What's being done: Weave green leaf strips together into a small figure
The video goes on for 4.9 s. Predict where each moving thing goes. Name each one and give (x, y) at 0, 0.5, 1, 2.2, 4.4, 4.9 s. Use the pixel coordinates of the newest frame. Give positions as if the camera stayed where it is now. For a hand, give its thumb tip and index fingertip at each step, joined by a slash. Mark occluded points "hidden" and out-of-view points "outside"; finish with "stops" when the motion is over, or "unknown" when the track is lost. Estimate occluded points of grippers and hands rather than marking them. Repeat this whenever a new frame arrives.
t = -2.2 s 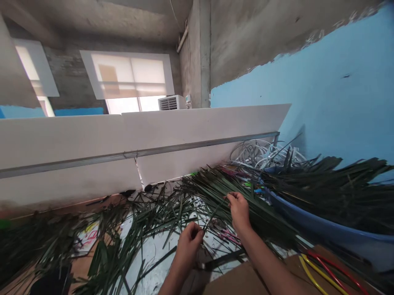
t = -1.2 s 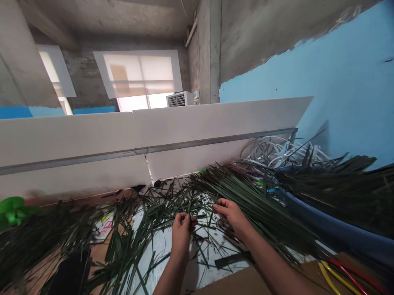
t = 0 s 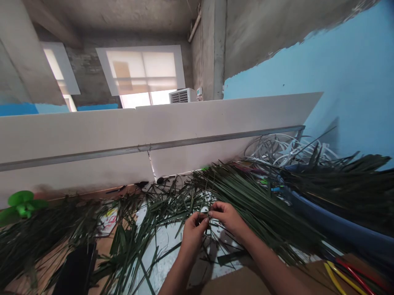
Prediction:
woven green leaf strip figure: (207, 216) (206, 215) (215, 221) (210, 222) (176, 219) (175, 217)
left hand: (211, 218)/(208, 221) (211, 218)/(207, 222) (217, 225)/(212, 226) (216, 229)/(212, 227) (161, 208)/(169, 213) unknown
right hand: (209, 214)/(212, 215) (208, 212)/(210, 213) (222, 196)/(224, 199) (208, 216)/(207, 215) (196, 220)/(194, 218) (193, 212)/(192, 213)

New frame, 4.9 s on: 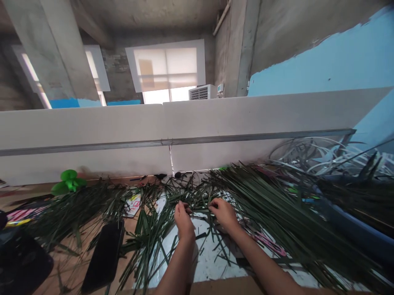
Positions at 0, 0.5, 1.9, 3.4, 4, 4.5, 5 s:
woven green leaf strip figure: (193, 210) (198, 213) (216, 208) (219, 214) (224, 214) (234, 236) (228, 234)
right hand: (211, 208)/(209, 209) (235, 200)/(233, 202) (230, 203)/(230, 205) (224, 218)/(223, 221) (227, 215)/(224, 215) (213, 192)/(208, 188) unknown

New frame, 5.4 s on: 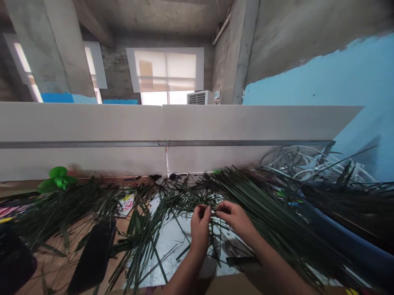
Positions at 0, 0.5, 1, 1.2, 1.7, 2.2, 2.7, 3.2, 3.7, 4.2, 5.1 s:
woven green leaf strip figure: (212, 211) (214, 214) (215, 211) (216, 209) (219, 208) (225, 217) (221, 212) (216, 208) (222, 211) (227, 213) (217, 208)
left hand: (210, 206)/(210, 212) (214, 209)/(217, 212) (218, 207)/(218, 216) (222, 209)/(221, 220) (222, 209)/(218, 218) (232, 219)/(226, 219) (226, 214)/(219, 218) (221, 211)/(214, 216) (229, 216)/(219, 219) (232, 215)/(224, 219) (219, 208)/(216, 215)
right hand: (216, 211)/(216, 213) (217, 221)/(217, 222) (217, 209)/(218, 209) (216, 204)/(215, 203) (219, 201)/(221, 205) (225, 194)/(226, 200) (222, 201)/(223, 200) (215, 208)/(218, 210) (222, 199)/(223, 201) (226, 195)/(229, 200) (219, 209)/(221, 211)

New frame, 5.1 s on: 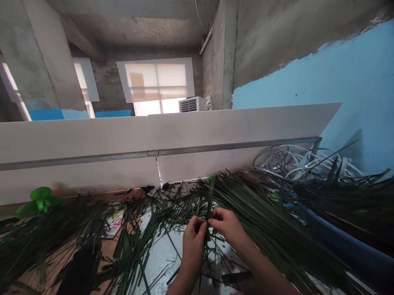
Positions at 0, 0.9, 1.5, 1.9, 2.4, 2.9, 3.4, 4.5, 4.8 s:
woven green leaf strip figure: (207, 221) (220, 229) (208, 222) (206, 221) (202, 221) (182, 217) (196, 218) (199, 221) (201, 222)
left hand: (209, 221)/(207, 229) (224, 232)/(216, 238) (211, 220)/(206, 229) (208, 219)/(205, 227) (201, 215)/(198, 223) (177, 206)/(172, 211) (189, 216)/(188, 213) (203, 216)/(197, 221) (205, 220)/(199, 223)
right hand: (210, 222)/(212, 223) (235, 196)/(237, 198) (217, 207)/(219, 211) (207, 218)/(211, 222) (207, 214)/(211, 218) (228, 197)/(231, 199) (210, 212)/(210, 212) (203, 227)/(205, 228) (204, 227)/(207, 229)

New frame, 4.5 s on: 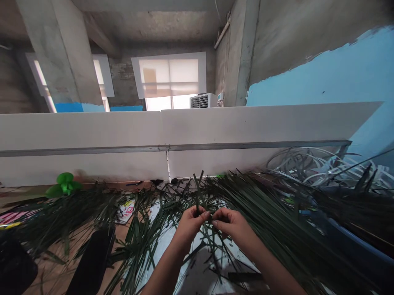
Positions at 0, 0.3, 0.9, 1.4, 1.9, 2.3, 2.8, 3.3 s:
woven green leaf strip figure: (209, 216) (210, 218) (216, 217) (222, 221) (219, 222) (218, 219) (216, 214) (215, 215)
left hand: (213, 212)/(206, 216) (215, 215)/(208, 218) (221, 224)/(213, 225) (225, 231)/(217, 228) (222, 228)/(215, 227) (221, 224)/(214, 225) (220, 216)/(213, 219) (219, 215)/(212, 217)
right hand: (212, 223)/(214, 224) (213, 222)/(216, 225) (217, 213)/(219, 214) (226, 201)/(232, 207) (233, 196)/(236, 202) (221, 206)/(222, 208) (218, 213)/(218, 214) (217, 215)/(216, 215)

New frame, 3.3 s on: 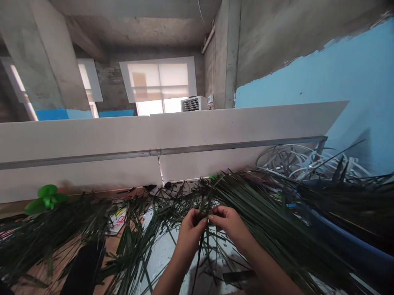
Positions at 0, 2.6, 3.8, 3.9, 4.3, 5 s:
woven green leaf strip figure: (207, 217) (186, 211) (208, 215) (208, 217) (203, 216) (209, 240)
pink-handled scissors: (237, 244) (237, 244) (237, 244) (237, 244) (237, 244) (248, 249)
left hand: (210, 217)/(205, 219) (189, 207)/(185, 209) (211, 216)/(206, 221) (213, 218)/(207, 222) (209, 215)/(204, 219) (215, 239)/(209, 242)
right hand: (208, 217)/(208, 217) (252, 186)/(254, 183) (211, 215)/(209, 219) (213, 216)/(211, 220) (231, 225)/(228, 229) (259, 254)/(251, 253)

